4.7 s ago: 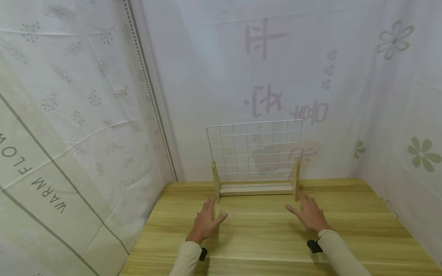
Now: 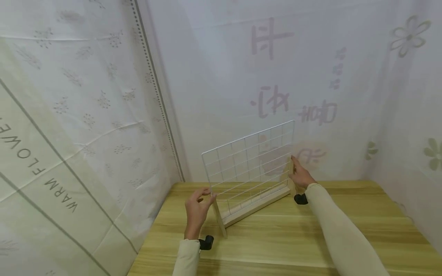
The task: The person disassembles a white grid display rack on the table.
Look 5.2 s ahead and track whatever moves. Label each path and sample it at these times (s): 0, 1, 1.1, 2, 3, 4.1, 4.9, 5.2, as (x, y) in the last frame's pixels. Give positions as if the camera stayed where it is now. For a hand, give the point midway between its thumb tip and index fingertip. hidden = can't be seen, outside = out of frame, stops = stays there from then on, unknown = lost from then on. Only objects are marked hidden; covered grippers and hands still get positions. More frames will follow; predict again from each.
white wire grid panel: (253, 169) (250, 174) (251, 174) (250, 173) (251, 174) (250, 170) (248, 162) (249, 157)
left hand: (209, 195) (210, 202) stops
right hand: (288, 166) (271, 170) (267, 172) (254, 174) (252, 173) (253, 168) (252, 161) (252, 157)

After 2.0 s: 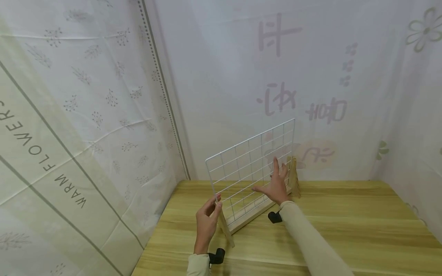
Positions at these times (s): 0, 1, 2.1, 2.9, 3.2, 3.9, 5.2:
white wire grid panel: (256, 172) (256, 173) (256, 169) (253, 161) (255, 156) (252, 148) (264, 135)
right hand: (259, 173) (258, 172) (259, 168) (258, 161) (258, 157) (257, 149) (269, 135)

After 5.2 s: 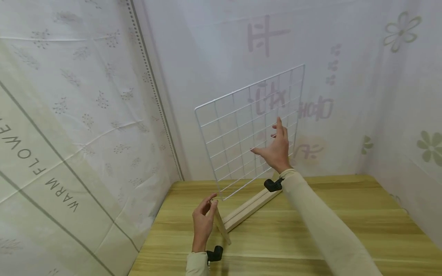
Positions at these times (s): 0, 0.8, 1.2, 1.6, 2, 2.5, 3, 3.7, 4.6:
white wire grid panel: (256, 132) (267, 144) (279, 155) (287, 163) (291, 173) (296, 184) (304, 194) (313, 211) (318, 229)
left hand: (212, 200) (211, 200) (211, 200) (211, 201) (212, 204) (212, 208) (213, 212) (214, 217) (215, 220)
right hand: (261, 132) (275, 144) (285, 152) (293, 160) (296, 168) (300, 176) (306, 186) (309, 202) (313, 220)

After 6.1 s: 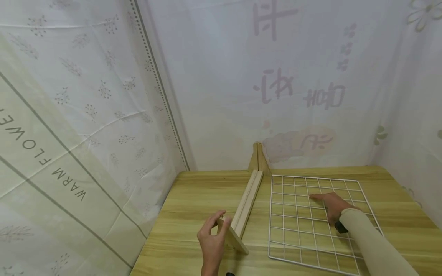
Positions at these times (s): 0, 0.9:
left hand: (223, 218) (240, 226)

